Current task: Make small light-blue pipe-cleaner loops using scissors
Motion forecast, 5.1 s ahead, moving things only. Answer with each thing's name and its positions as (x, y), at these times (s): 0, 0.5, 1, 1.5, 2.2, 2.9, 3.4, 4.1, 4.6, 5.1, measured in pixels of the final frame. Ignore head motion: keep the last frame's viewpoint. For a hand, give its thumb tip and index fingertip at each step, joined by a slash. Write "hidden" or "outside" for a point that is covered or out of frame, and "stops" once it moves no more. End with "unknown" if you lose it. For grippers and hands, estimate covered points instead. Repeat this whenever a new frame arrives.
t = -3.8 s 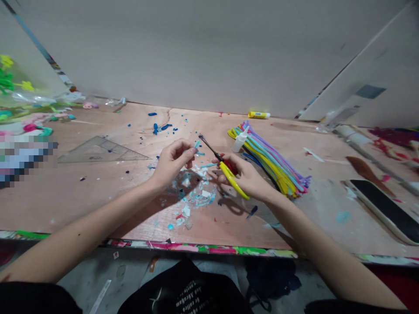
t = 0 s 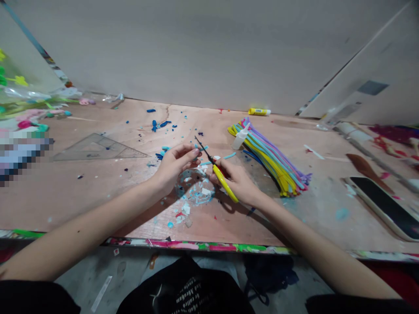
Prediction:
scissors with red and yellow handles: (215, 167) (222, 160) (213, 178) (216, 178) stops
small light-blue pipe-cleaner loop: (198, 149) (198, 148) (201, 156) (206, 171) (206, 164) (204, 168) (186, 152) hidden hidden hidden
left hand: (202, 151)/(195, 152) (201, 149)/(194, 147) (202, 158)/(203, 151) (209, 179)/(211, 166) (207, 160)/(203, 160) (204, 162)/(199, 162) (187, 149)/(184, 151) (166, 134)/(165, 136) (182, 144)/(183, 143) (197, 164)/(200, 158)
right hand: (209, 174)/(217, 176) (216, 165)/(225, 173) (217, 180)/(219, 178) (215, 169)/(215, 174) (214, 169)/(214, 174) (210, 172)/(211, 171) (213, 172)/(211, 172) (230, 159)/(225, 157) (230, 158)/(228, 159) (223, 159)/(220, 161)

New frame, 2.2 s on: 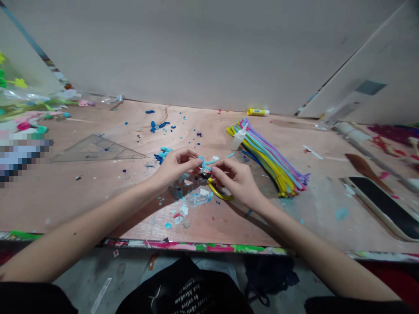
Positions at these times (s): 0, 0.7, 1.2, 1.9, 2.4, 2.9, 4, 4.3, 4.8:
small light-blue pipe-cleaner loop: (204, 165) (202, 169) (184, 153) hidden hidden hidden hidden hidden hidden
light-blue pipe-cleaner length: (217, 160) (217, 160) (217, 160) (217, 160) (217, 165) (208, 160) (193, 164) (194, 177) (202, 182)
left hand: (204, 161)/(201, 161) (201, 163)/(196, 162) (185, 150)/(182, 151) (163, 135)/(163, 137) (180, 145)/(181, 144) (195, 164)/(198, 159) (206, 171)/(209, 169) (205, 164)/(209, 173) (210, 177)/(208, 179)
right hand: (211, 169)/(211, 175) (208, 173)/(208, 172) (211, 173)/(209, 172) (228, 160)/(223, 157) (228, 158)/(226, 160) (221, 160)/(218, 162) (221, 164)/(215, 165) (220, 166)/(213, 164) (219, 166)/(212, 162)

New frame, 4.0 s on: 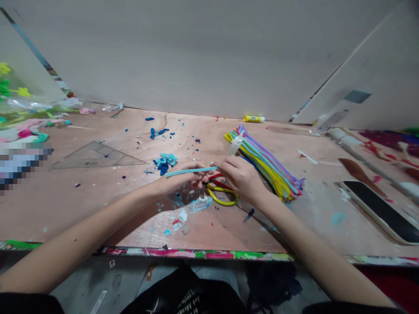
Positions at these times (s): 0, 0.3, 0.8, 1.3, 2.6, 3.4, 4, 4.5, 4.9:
light-blue pipe-cleaner length: (192, 171) (193, 184) (199, 189) (202, 182) (201, 179) (210, 170) (208, 169) (204, 167) (206, 172)
left hand: (204, 177)/(207, 174) (203, 170)/(208, 179) (209, 183)/(207, 185) (208, 180)/(207, 183) (207, 168)/(211, 168) (204, 171)/(211, 170) (213, 176)/(211, 171) (209, 170)/(200, 165) (209, 173)/(202, 169)
right hand: (219, 170)/(214, 170) (218, 172)/(211, 170) (217, 172)/(211, 168) (229, 164)/(217, 157) (207, 173)/(209, 187) (203, 176)/(203, 190) (201, 185)/(205, 199) (209, 176)/(208, 177) (209, 175)/(208, 177)

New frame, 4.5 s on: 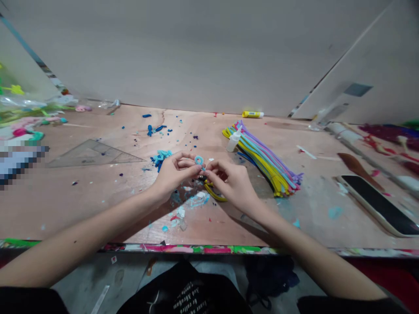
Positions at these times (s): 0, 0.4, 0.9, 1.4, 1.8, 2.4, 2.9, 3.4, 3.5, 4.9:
light-blue pipe-cleaner length: (200, 162) (203, 167) (211, 186) (213, 194) (213, 191) (210, 185) (206, 175) (205, 168) (206, 167) (205, 164)
left hand: (206, 166)/(197, 161) (206, 169)/(199, 166) (211, 179)/(201, 168) (213, 187)/(205, 170) (214, 186)/(204, 169) (212, 179)/(205, 171) (207, 170)/(199, 167) (208, 173)/(202, 166) (208, 172)/(203, 166) (211, 176)/(205, 175)
right hand: (207, 172)/(205, 173) (207, 171)/(206, 173) (207, 174)/(207, 172) (211, 177)/(206, 177) (212, 176)/(205, 175) (207, 168)/(209, 173) (212, 180)/(203, 175) (211, 176)/(205, 176) (211, 172)/(206, 175) (205, 165)/(212, 163)

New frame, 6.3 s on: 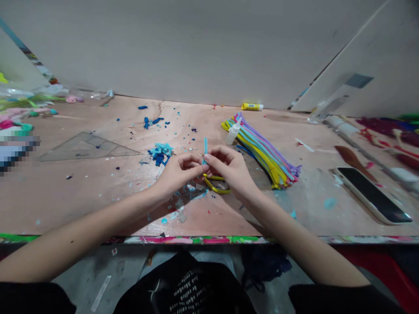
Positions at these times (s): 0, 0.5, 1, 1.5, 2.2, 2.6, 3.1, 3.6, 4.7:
left hand: (213, 168)/(206, 167) (214, 167)/(207, 169) (215, 172)/(209, 168) (214, 173)/(210, 168) (209, 171)/(207, 172) (210, 168)/(206, 168) (211, 171)/(205, 170) (209, 166)/(202, 166) (203, 159)/(201, 155)
right hand: (203, 155)/(206, 158) (206, 153)/(211, 159) (207, 151)/(214, 156) (210, 154)/(213, 158) (208, 156)/(210, 159) (209, 152)/(213, 156) (212, 155)/(207, 155) (210, 156)/(199, 154) (204, 155)/(200, 159)

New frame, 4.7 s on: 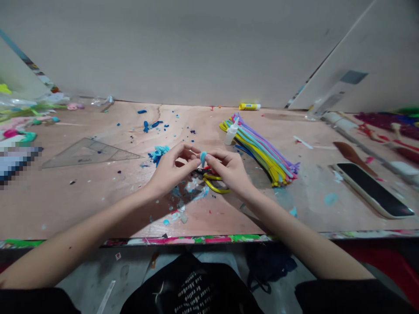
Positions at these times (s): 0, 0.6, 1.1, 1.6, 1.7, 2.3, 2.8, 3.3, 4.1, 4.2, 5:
light-blue pipe-cleaner length: (203, 158) (199, 163) (195, 161) (196, 162) (197, 162) (200, 166) (202, 172) (202, 177) (205, 167) (204, 168) (200, 165)
left hand: (202, 160)/(199, 156) (201, 161)/(200, 161) (197, 156)/(194, 154) (198, 157)/(193, 155) (199, 157)/(194, 155) (202, 160)/(197, 157) (203, 164)/(201, 161) (206, 172)/(202, 169) (203, 161)/(203, 157) (202, 161)/(205, 158) (204, 158)/(200, 153)
right hand: (203, 156)/(199, 160) (197, 161)/(198, 169) (198, 165)/(191, 165) (193, 172)/(196, 169) (194, 169)/(195, 170) (201, 168)/(194, 177) (204, 172)/(198, 184) (202, 181)/(196, 185) (201, 171)/(204, 175) (202, 171)/(205, 176) (197, 164)/(198, 169)

